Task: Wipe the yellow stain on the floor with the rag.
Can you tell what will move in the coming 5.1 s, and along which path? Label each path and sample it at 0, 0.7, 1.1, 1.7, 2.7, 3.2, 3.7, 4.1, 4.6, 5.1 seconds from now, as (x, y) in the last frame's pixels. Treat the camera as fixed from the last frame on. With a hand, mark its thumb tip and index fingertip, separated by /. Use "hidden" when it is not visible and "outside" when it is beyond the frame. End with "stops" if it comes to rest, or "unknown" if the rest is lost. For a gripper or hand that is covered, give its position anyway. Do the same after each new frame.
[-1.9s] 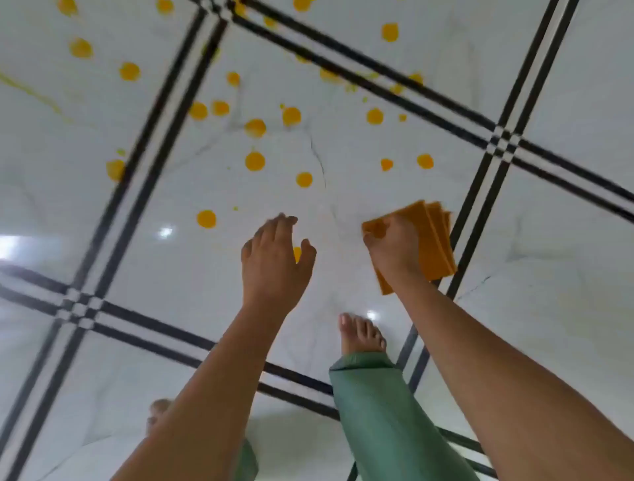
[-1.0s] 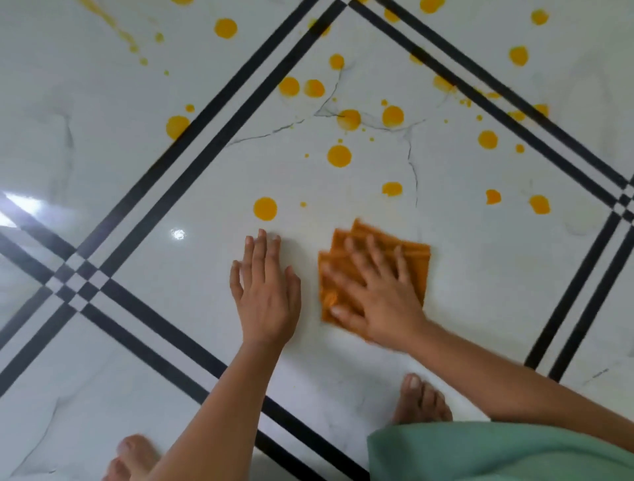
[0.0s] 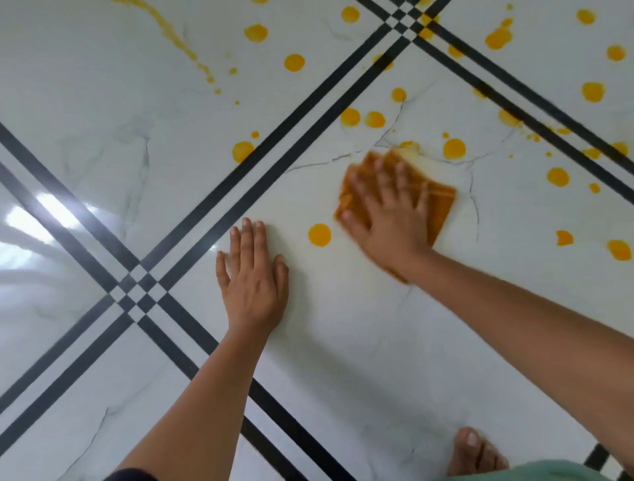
orange rag: (395, 211) (344, 224) (338, 238) (453, 186) (565, 183) (559, 238) (603, 216) (616, 178) (566, 121) (567, 62)
left hand: (278, 258)/(254, 222) (265, 249)/(244, 213) (273, 240)/(254, 203) (342, 198)/(327, 158) (557, 177)/(531, 140) (608, 252)/(576, 204) outside outside (610, 141)/(598, 95) (617, 68)/(601, 29)
right hand: (344, 211)/(351, 171) (295, 250)/(299, 205) (298, 274)/(289, 228) (411, 167)/(436, 137) (567, 182)/(585, 155) outside outside outside outside outside

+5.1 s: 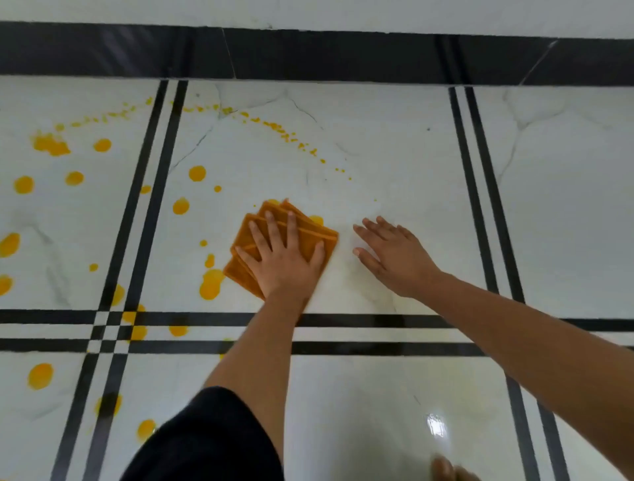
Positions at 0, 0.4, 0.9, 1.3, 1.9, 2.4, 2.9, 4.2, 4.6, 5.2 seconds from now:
orange rag: (281, 254) (271, 212) (342, 250) (390, 306) (391, 265) (296, 167) (272, 170) (202, 129) (191, 157) (202, 204)
left hand: (320, 239)/(287, 210) (311, 200)/(281, 173) (384, 269)/(372, 227) (428, 347)/(431, 296) (435, 287)/(421, 239) (334, 170)/(320, 138) (308, 164)/(286, 134) (237, 116)/(211, 95) (225, 149)/(204, 122) (164, 204)/(130, 183)
right hand: (357, 249)/(356, 222) (369, 211)/(368, 192) (402, 219)/(401, 199) (460, 284)/(460, 264) (462, 302)/(462, 277) (378, 183)/(382, 160) (334, 152)/(343, 128) (306, 133)/(311, 113) (252, 143)/(253, 124) (209, 185)/(221, 177)

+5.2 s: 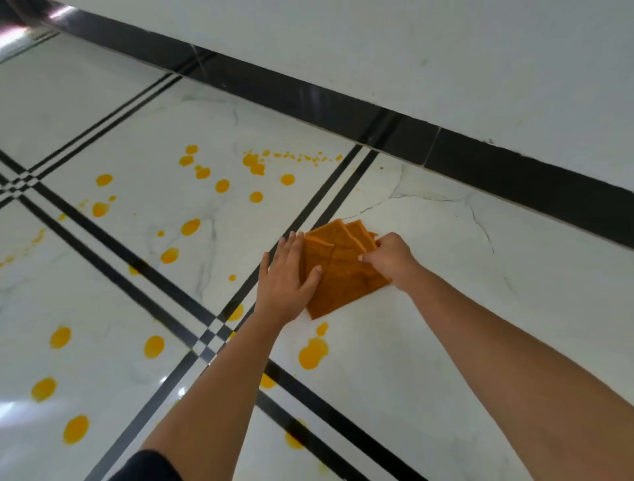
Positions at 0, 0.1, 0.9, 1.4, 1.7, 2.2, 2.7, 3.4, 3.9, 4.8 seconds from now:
orange rag: (340, 268) (347, 265) (322, 237) (255, 309) (244, 364) (286, 319) (301, 435) (163, 471) (142, 453) outside
left hand: (317, 262)/(299, 228) (303, 261)/(285, 231) (244, 280)/(229, 253) (192, 354)/(167, 328) (183, 410)/(150, 384) (217, 447)/(177, 423) outside outside outside outside
right hand: (356, 257)/(369, 252) (369, 249)/(375, 249) (283, 248)/(300, 214) (238, 345)/(218, 315) (227, 408)/(202, 375) (262, 354)/(246, 315) outside/(252, 443) outside outside/(94, 469) outside

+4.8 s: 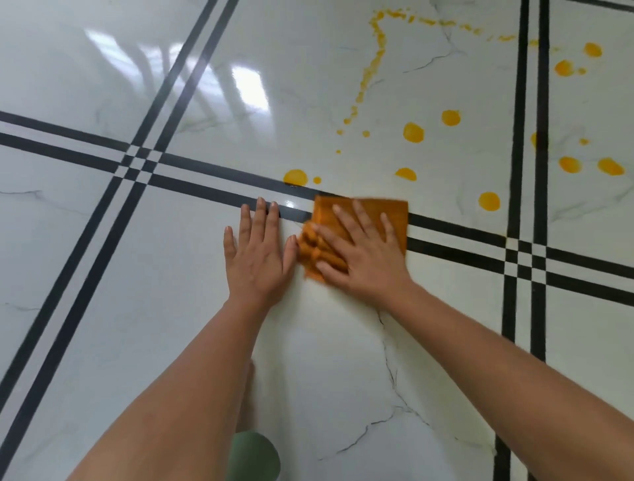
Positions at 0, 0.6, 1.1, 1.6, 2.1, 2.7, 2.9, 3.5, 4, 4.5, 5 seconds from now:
orange rag: (357, 240) (319, 169) (371, 224) (432, 239) (478, 260) (485, 200) (449, 214) (471, 246) (535, 263) outside hidden
left hand: (290, 235)/(270, 199) (266, 226)/(249, 189) (290, 242)/(274, 202) (369, 238)/(357, 199) (407, 229)/(396, 192) (377, 193)/(362, 161) (370, 194)/(358, 160) (408, 219)/(401, 182) (455, 246)/(449, 206) (555, 269)/(524, 227) unknown
right hand: (319, 261)/(315, 220) (278, 184)/(281, 151) (330, 237)/(335, 200) (434, 206)/(428, 203) (437, 246)/(439, 212) (436, 181)/(450, 155) (406, 227)/(405, 188) (429, 251)/(429, 213) (492, 249)/(501, 238) outside unknown

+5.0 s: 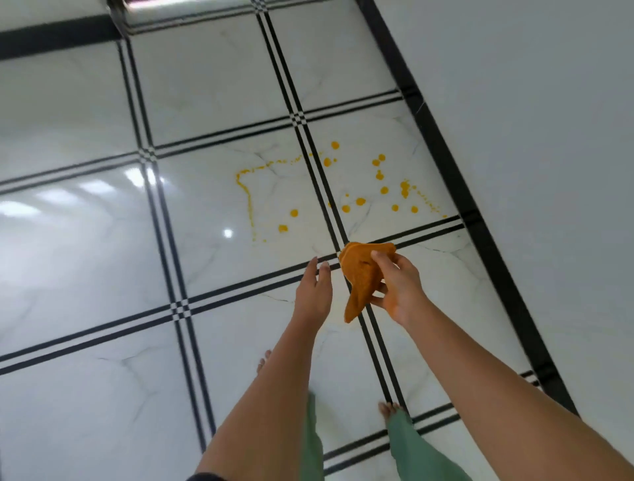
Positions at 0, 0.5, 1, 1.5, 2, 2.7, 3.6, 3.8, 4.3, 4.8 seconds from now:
orange rag: (362, 275) (217, 161) outside outside outside outside (409, 181) (407, 195) (421, 207) (433, 223)
left hand: (325, 261)/(316, 254) (72, 102)/(106, 114) outside outside outside outside (409, 179)/(419, 187) (398, 202)/(414, 208) (405, 210)/(425, 222) (416, 227)/(437, 237)
right hand: (371, 252)/(380, 252) (216, 148)/(232, 130) outside outside outside outside (396, 191)/(395, 206) (398, 211)/(401, 225) (399, 212)/(404, 227) (400, 222)/(405, 236)

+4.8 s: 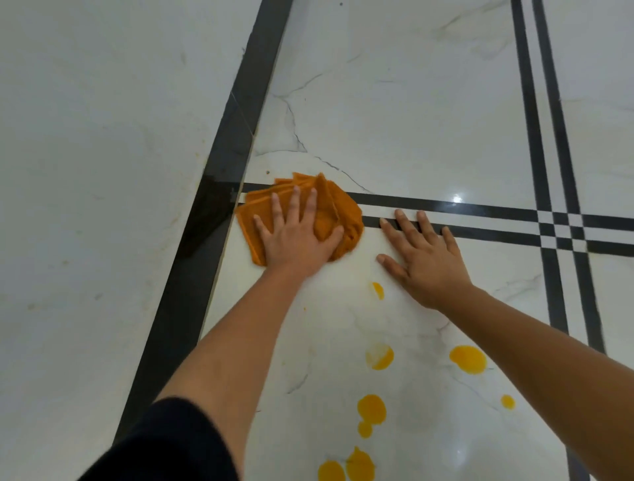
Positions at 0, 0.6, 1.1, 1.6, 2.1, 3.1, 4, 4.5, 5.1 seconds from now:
orange rag: (299, 218) (323, 245) (382, 323) (368, 354) (342, 459) outside outside (565, 371) (544, 372)
left hand: (342, 226)/(314, 185) (369, 247)/(335, 206) (435, 338)/(402, 283) (415, 369)/(383, 310) (330, 451)/(307, 380) outside/(283, 474) outside/(432, 448) (422, 407)/(393, 342) (468, 361)/(444, 313)
right hand: (381, 252)/(384, 215) (416, 266)/(418, 231) (464, 303)/(459, 263) (499, 369)/(487, 315) (376, 479)/(364, 388) outside outside (504, 361)/(514, 312) (489, 385)/(484, 331)

